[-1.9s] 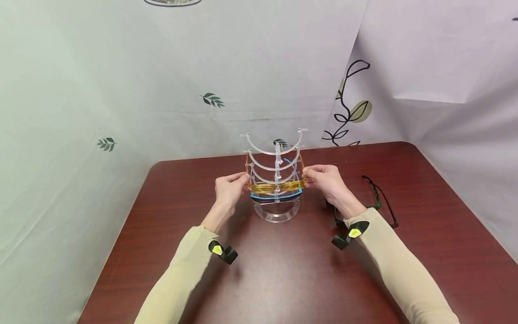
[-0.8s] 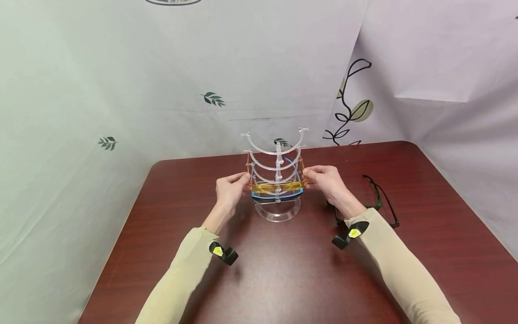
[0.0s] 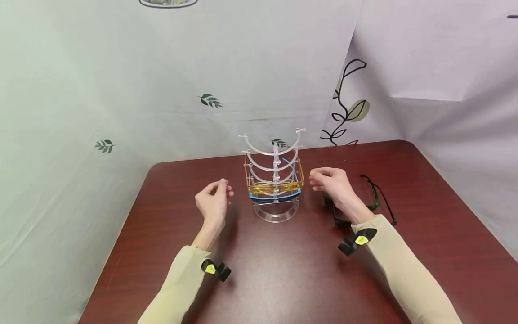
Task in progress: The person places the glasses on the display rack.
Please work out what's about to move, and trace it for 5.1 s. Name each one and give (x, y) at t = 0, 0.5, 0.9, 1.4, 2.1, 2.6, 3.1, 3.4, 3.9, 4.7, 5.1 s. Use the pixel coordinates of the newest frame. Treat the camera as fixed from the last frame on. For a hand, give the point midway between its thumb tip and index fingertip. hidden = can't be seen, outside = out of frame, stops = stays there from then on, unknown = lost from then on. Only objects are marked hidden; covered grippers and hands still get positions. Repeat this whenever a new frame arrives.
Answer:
left hand: (223, 181) (253, 209) (279, 214) (298, 212) (312, 215) (324, 211) (333, 212) (334, 213) stops
right hand: (310, 173) (331, 183) (358, 194) (384, 202) (399, 209) (397, 209) (391, 211) (390, 211) (390, 211) (392, 210) (396, 210)

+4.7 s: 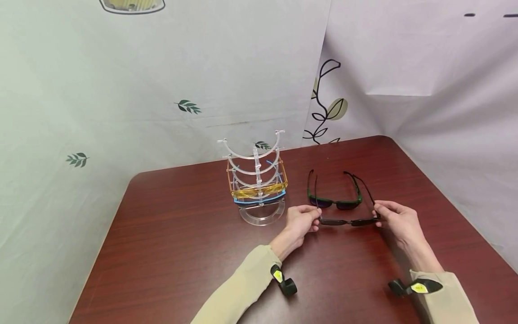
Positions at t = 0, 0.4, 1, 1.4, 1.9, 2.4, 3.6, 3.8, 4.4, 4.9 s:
black sunglasses: (349, 222) (351, 223) (352, 224) (353, 226) (351, 229) (347, 233) (321, 238) (314, 237) (297, 234) (287, 228)
left hand: (320, 214) (321, 214) (322, 214) (320, 216) (317, 220) (310, 224) (282, 233) (275, 233) (258, 230) (248, 224)
right hand: (374, 205) (377, 204) (380, 204) (380, 205) (378, 206) (377, 207) (348, 206) (342, 207) (324, 203) (314, 199)

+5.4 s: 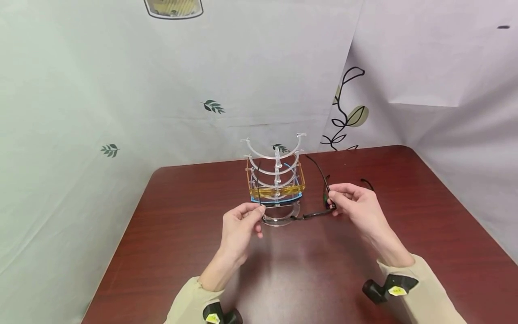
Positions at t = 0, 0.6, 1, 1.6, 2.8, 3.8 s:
black sunglasses: (298, 217) (293, 208) (288, 202) (284, 192) (279, 180) (278, 179)
left hand: (261, 210) (256, 201) (253, 194) (250, 184) (246, 171) (245, 171)
right hand: (326, 193) (320, 185) (315, 179) (310, 171) (304, 160) (302, 159)

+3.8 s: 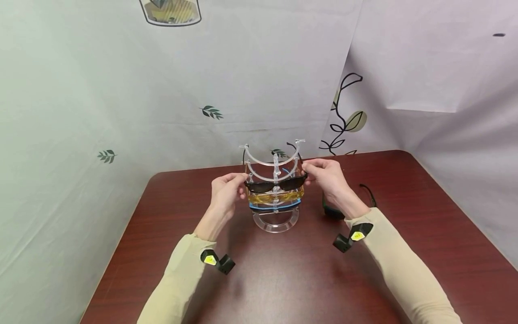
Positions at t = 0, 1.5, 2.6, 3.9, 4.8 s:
green-framed sunglasses: (340, 213) (340, 213) (340, 213) (340, 213) (361, 215)
left hand: (244, 177) (242, 175) (297, 229) (319, 207) (324, 202)
right hand: (300, 164) (300, 164) (357, 185) (384, 208) (377, 206)

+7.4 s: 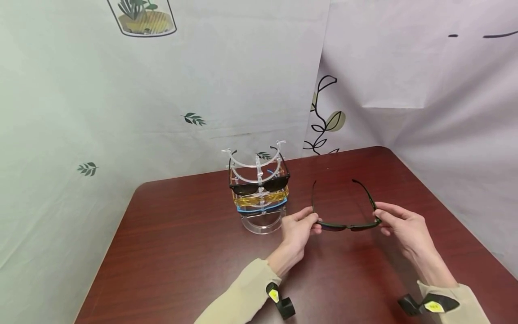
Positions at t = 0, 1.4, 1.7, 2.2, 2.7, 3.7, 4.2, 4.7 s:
green-framed sunglasses: (348, 227) (350, 223) (349, 220) (340, 214) (325, 206) (287, 189) (271, 181) (264, 176)
left hand: (315, 213) (312, 205) (311, 202) (300, 195) (281, 189) (244, 176) (230, 169) (224, 164)
right hand: (374, 208) (379, 202) (381, 198) (373, 190) (355, 180) (312, 162) (297, 153) (289, 149)

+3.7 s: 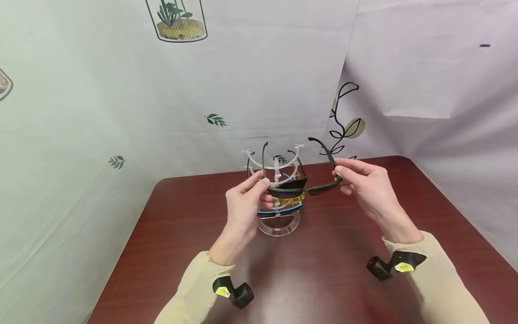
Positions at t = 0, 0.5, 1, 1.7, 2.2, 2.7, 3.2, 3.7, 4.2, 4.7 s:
green-framed sunglasses: (306, 190) (290, 182) (283, 177) (279, 172) stops
left hand: (264, 176) (251, 168) (245, 163) stops
right hand: (332, 165) (317, 156) (309, 152) (304, 150) stops

